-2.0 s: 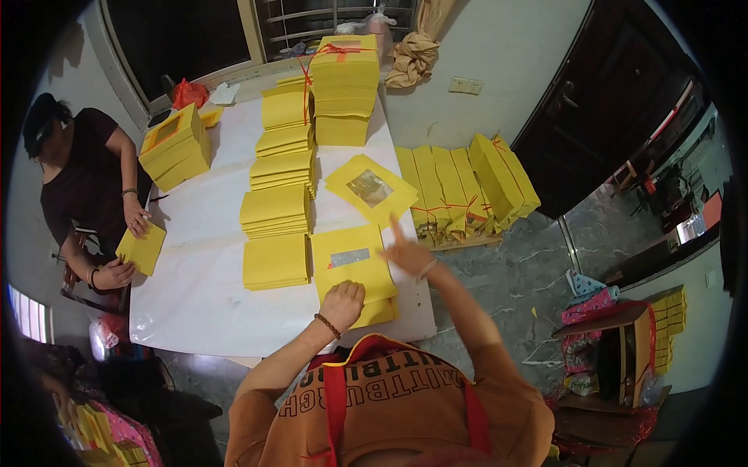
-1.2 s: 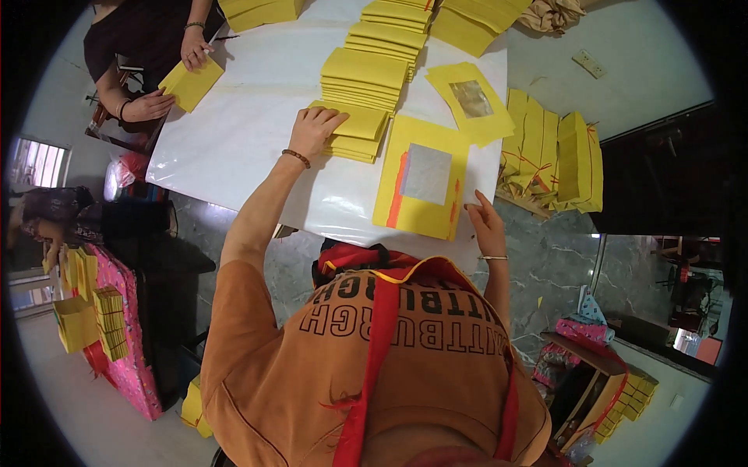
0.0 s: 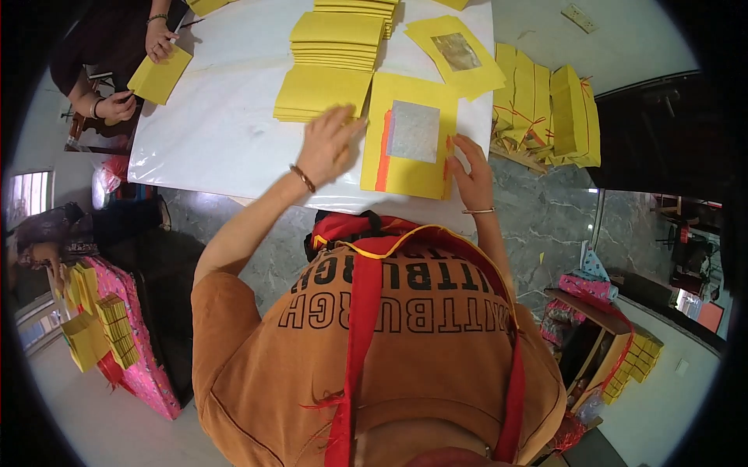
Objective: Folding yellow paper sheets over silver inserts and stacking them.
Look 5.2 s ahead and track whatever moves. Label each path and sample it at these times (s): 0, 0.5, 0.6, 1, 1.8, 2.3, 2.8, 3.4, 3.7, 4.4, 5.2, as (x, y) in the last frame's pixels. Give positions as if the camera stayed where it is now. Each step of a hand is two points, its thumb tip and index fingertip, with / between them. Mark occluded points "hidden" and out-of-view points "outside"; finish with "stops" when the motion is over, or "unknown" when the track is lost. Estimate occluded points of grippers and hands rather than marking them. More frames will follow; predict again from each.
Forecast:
left hand: (346, 148)/(359, 115) (387, 157)/(375, 129) (387, 157)/(375, 131) (380, 145)/(370, 131) (376, 186)/(384, 166) (374, 162)/(370, 162) (371, 164)/(372, 167) (371, 163)/(372, 167) (372, 161)/(372, 168) (369, 154)/(396, 140) (377, 147)/(365, 157)
right hand: (453, 158)/(458, 137) (445, 155)/(455, 138) (444, 156)/(455, 140) (472, 139)/(465, 130) (452, 162)/(445, 158) (467, 152)/(449, 149) (467, 152)/(449, 148) (469, 153)/(448, 151) (466, 156)/(451, 152) (452, 169)/(450, 153) (439, 160)/(445, 144)

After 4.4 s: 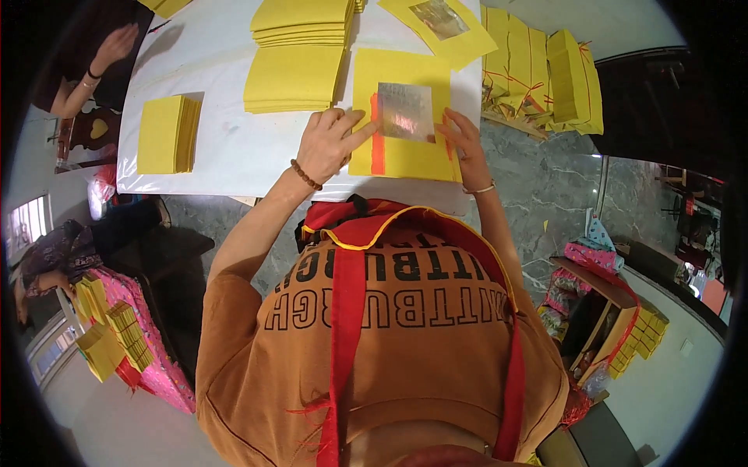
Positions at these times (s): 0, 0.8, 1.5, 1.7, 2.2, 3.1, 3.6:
left hand: (347, 138)/(374, 121) (358, 128)/(346, 139) (357, 119)/(346, 133) (350, 125)/(342, 122) (414, 140)/(419, 110) (392, 154)/(394, 114) (404, 156)/(410, 118)
right hand: (440, 145)/(437, 129) (425, 137)/(431, 119) (426, 130)/(432, 115) (426, 131)/(431, 115) (424, 126)/(432, 109) (374, 154)/(382, 117) (420, 133)/(428, 105)

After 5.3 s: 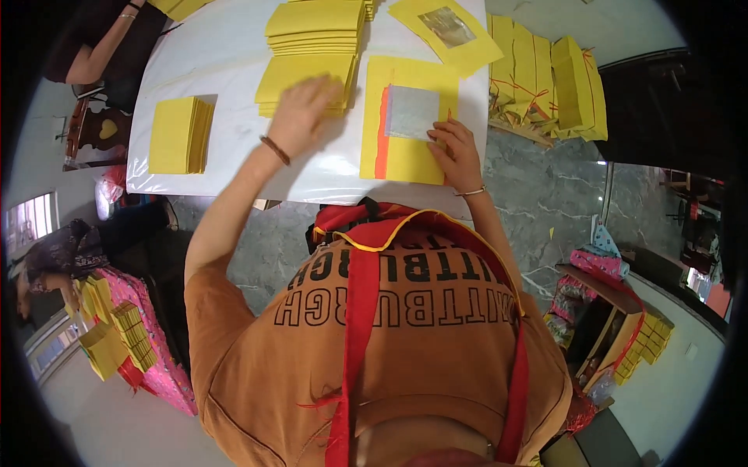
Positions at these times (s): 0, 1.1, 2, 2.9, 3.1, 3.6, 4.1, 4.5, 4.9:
yellow paper bundle: hidden (409, 143) (410, 136) (407, 131) stops
left hand: (322, 116)/(339, 82) (369, 153)/(369, 156) (371, 156)/(381, 126) (369, 131)/(361, 146) (371, 128)/(363, 142) (368, 125)/(359, 137) (414, 148)/(416, 125) (421, 156)/(426, 123) (396, 133)/(402, 108)
right hand: (433, 147)/(433, 133) (462, 128)/(441, 129) (441, 145)/(442, 132) (442, 139)/(447, 130) (440, 138)/(446, 124) (440, 134)/(446, 122) (440, 134)/(447, 121) (438, 139)/(450, 119) (392, 151)/(400, 122)

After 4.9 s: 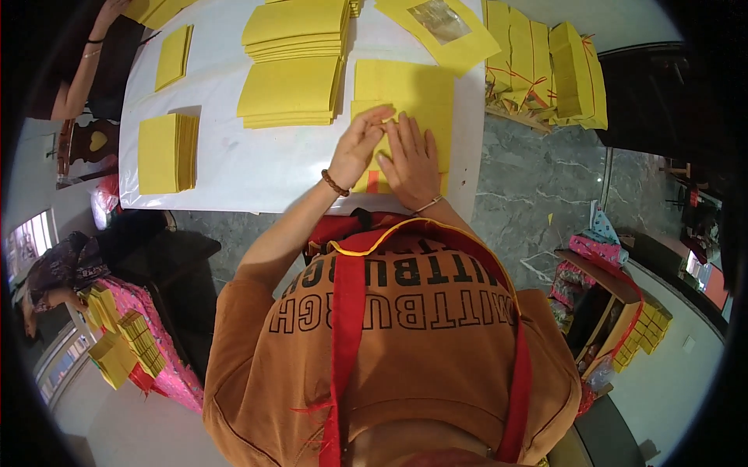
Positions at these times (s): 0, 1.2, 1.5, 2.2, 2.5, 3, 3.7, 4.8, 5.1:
yellow paper bundle: (401, 137) (330, 86) (293, 84) (295, 86) (287, 86) stops
yellow paper bundle: hidden hidden hidden hidden hidden (402, 150) (403, 147) (402, 138) (397, 135)
left hand: (386, 141)/(392, 114) (309, 103)/(329, 76) (277, 98)/(291, 72) (287, 122)/(301, 77) (320, 144)/(339, 110) (368, 172)/(366, 165) (361, 150)/(361, 152) (364, 155)/(359, 160) (357, 136)/(348, 150)
right hand: (384, 159)/(391, 129) (471, 140)/(472, 120) (463, 139)/(456, 124) (441, 149)/(446, 129) (433, 158)/(434, 143) (438, 149)/(431, 145) (441, 153)/(437, 138) (427, 163)/(427, 150) (428, 149)/(437, 129)

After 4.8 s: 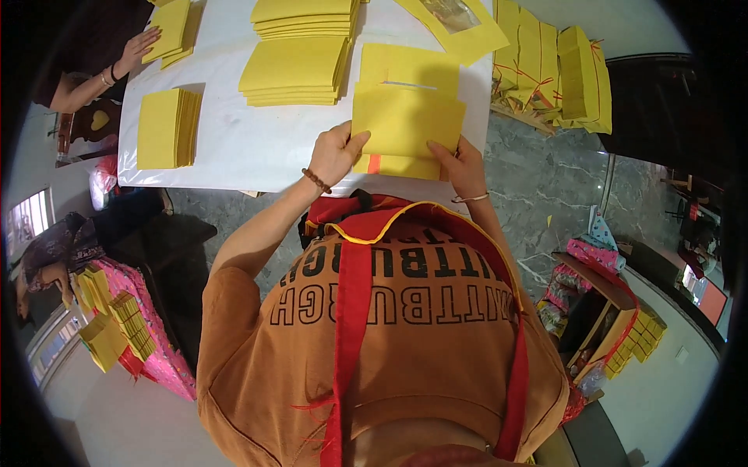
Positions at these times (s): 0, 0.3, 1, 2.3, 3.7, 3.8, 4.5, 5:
yellow paper bundle: (407, 121) (402, 118) (403, 117) (401, 117) (302, 62) (303, 63) (295, 59) (295, 59)
left hand: (367, 137)/(361, 142) (361, 118)/(351, 132) (361, 120)/(352, 118) (396, 151)/(397, 108) (282, 83)/(305, 55) (288, 96)/(307, 57) (355, 141)/(367, 117) (372, 144)/(369, 141)
right hand: (431, 148)/(431, 136) (432, 134)/(442, 114) (433, 131)/(440, 118) (384, 136)/(395, 105) (458, 133)/(456, 120) (455, 133)/(454, 121) (432, 139)/(433, 125) (461, 128)/(440, 129)

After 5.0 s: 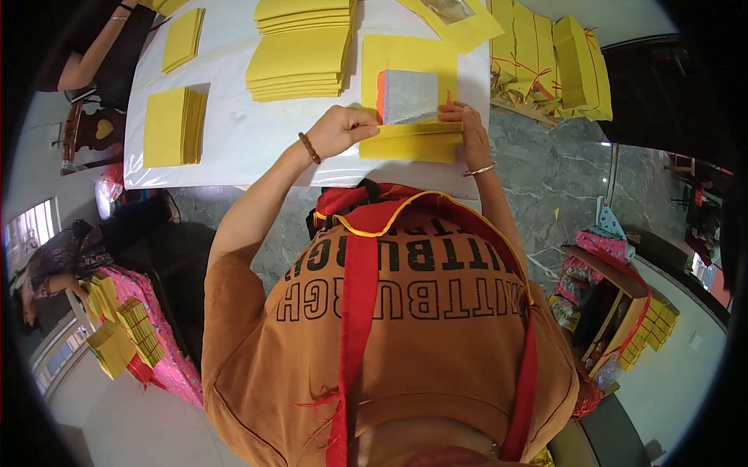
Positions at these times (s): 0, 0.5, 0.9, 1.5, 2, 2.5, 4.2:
yellow paper bundle: (410, 125) (408, 122) (407, 121) (413, 117) (415, 141) (406, 113) (404, 113)
left hand: (376, 133)/(374, 131) (373, 126)/(369, 130) (373, 126)/(370, 130) (369, 133)/(381, 99) (363, 149)/(367, 139) (366, 113)/(356, 126) (405, 132)/(403, 95)
right hand: (463, 113)/(442, 116) (464, 111)/(444, 108) (465, 114)/(447, 107) (443, 127)/(442, 117) (443, 161)/(440, 151) (437, 119)/(447, 102) (391, 136)/(400, 104)

